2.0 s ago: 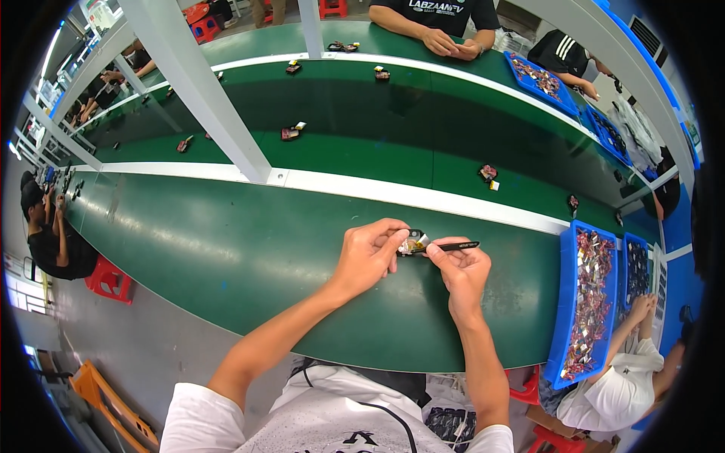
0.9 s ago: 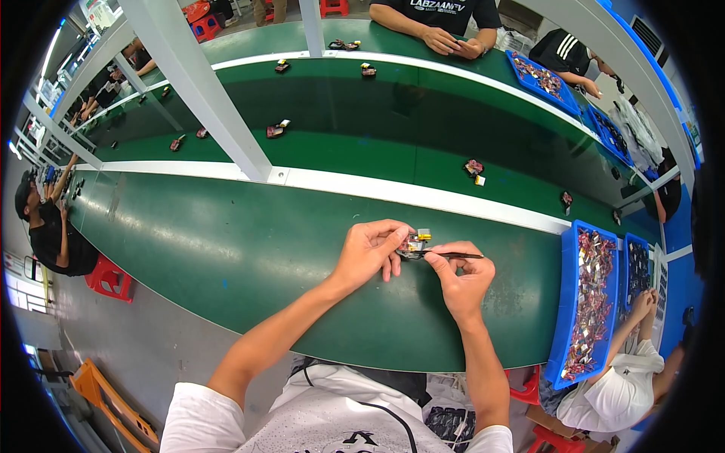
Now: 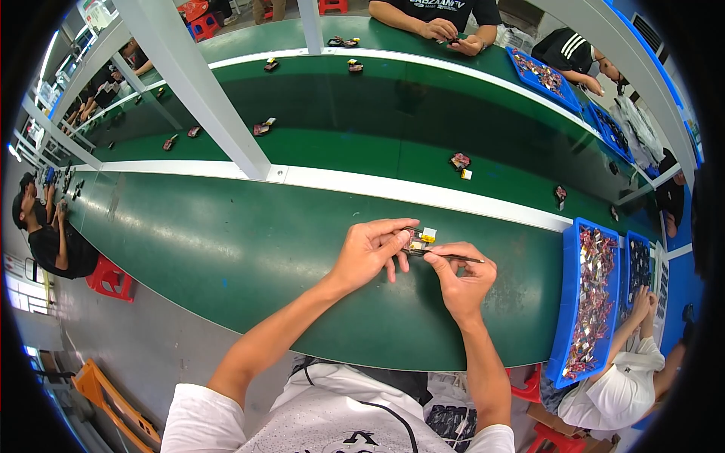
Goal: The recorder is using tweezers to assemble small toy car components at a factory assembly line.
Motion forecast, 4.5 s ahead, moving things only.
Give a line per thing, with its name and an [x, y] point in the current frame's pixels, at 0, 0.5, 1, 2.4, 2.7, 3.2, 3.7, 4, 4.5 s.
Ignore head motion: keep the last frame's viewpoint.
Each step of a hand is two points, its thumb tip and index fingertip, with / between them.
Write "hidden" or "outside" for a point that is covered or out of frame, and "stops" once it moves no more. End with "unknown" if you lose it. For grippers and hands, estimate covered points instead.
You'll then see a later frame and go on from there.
black tweezers: [454, 257] [454, 254] [453, 253] [435, 268] [441, 260] [441, 260] [439, 262] [436, 260] [449, 251]
small black toy car chassis with battery: [416, 242] [417, 242] [417, 240] [414, 245] [418, 221] [418, 116] [287, 141] stops
small black toy car chassis with battery: [460, 162] [460, 162] [460, 162] [460, 162] [460, 162] [460, 162] [460, 162] [421, 165] [428, 213]
left hand: [406, 234]/[417, 223] [407, 235]/[416, 224] [407, 234]/[413, 222] [407, 239]/[408, 235] [395, 212]/[396, 206] [373, 121]/[368, 119] [394, 147]/[393, 144] [385, 149]/[376, 148] [384, 183]/[382, 183]
right hand: [429, 251]/[435, 249] [431, 252]/[437, 248] [431, 250]/[437, 246] [420, 260]/[422, 261] [426, 254]/[433, 253] [433, 256]/[440, 254] [427, 256]/[437, 254] [424, 257]/[432, 254] [431, 252]/[441, 244]

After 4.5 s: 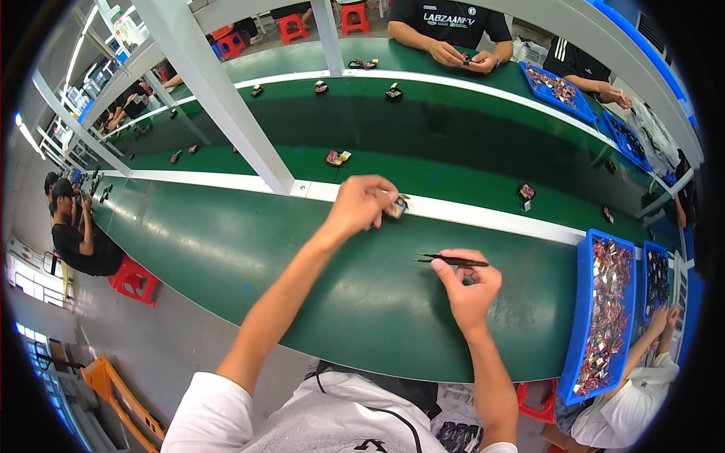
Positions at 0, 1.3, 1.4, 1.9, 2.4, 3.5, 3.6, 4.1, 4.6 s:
small black toy car chassis with battery: [395, 207] [402, 244] [403, 244] [409, 248] [410, 251] [417, 251] stops
left hand: [393, 197]/[392, 197] [408, 239]/[405, 237] [408, 239]/[405, 237] [412, 244]/[411, 241] [411, 243]/[411, 241] [406, 243]/[416, 238] stops

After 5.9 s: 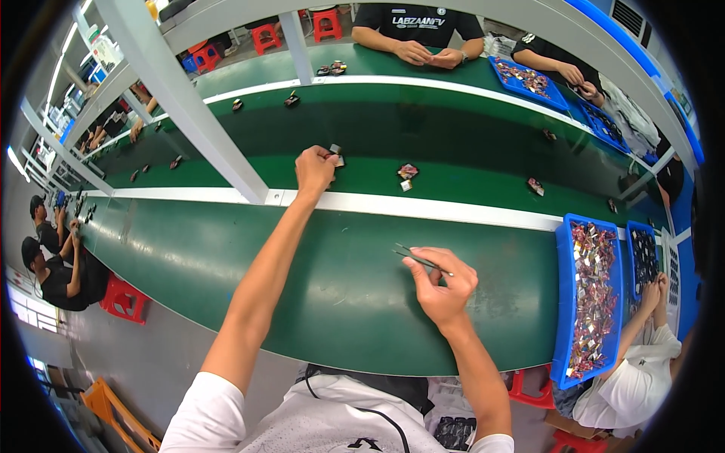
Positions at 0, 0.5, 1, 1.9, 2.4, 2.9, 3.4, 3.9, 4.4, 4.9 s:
black tweezers: [424, 260] [421, 268] [426, 266] [431, 256] [435, 254] [436, 253] [443, 252] [443, 251] [443, 259] [435, 266]
small black toy car chassis with battery: [335, 159] [309, 158] stops
small black toy car chassis with battery: [408, 172] [410, 174] [381, 174] [361, 242] [364, 241] [365, 241] [348, 252] [345, 259] [354, 251] [369, 243]
left hand: [335, 156]/[327, 156] [406, 171]/[411, 163] [365, 170]/[363, 172] [384, 243]/[388, 237] [386, 246]/[391, 237] [385, 249]/[391, 239] [394, 244]/[401, 240] [395, 243]/[404, 244] [387, 244]/[400, 246] [384, 245]/[399, 245]
right hand: [411, 258]/[420, 253] [406, 263]/[416, 259] [406, 264]/[416, 258] [412, 258]/[420, 254] [416, 255]/[421, 251] [414, 255]/[420, 252] [425, 255]/[430, 250] [427, 251]/[432, 249] [416, 260]/[422, 255] [409, 266]/[416, 261]

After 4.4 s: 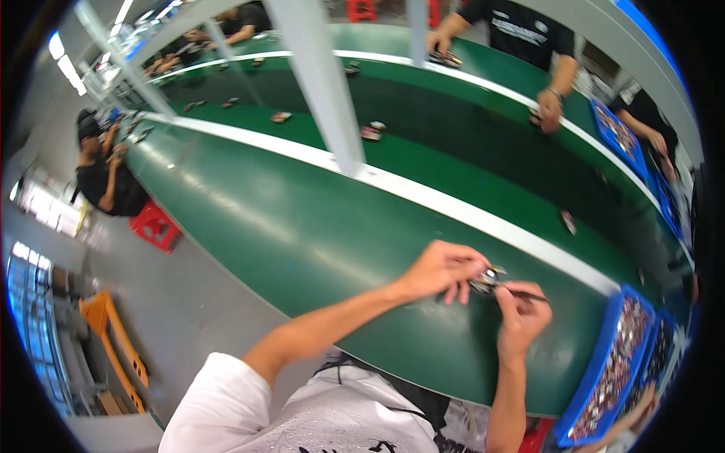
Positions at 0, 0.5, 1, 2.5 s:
black tweezers: [523, 294] [516, 300] [513, 301] [491, 310]
right hand: [499, 287]/[506, 285] [493, 292]/[501, 289] [492, 291]/[499, 289] [480, 296]/[482, 299]

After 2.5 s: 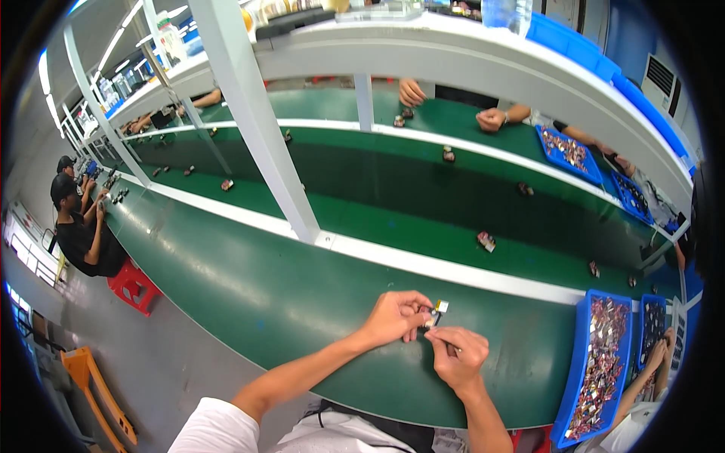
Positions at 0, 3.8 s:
black tweezers: [446, 342] [456, 324]
small black toy car chassis with battery: [429, 317] [359, 214]
right hand: [434, 332]/[435, 334] [443, 321]/[453, 317]

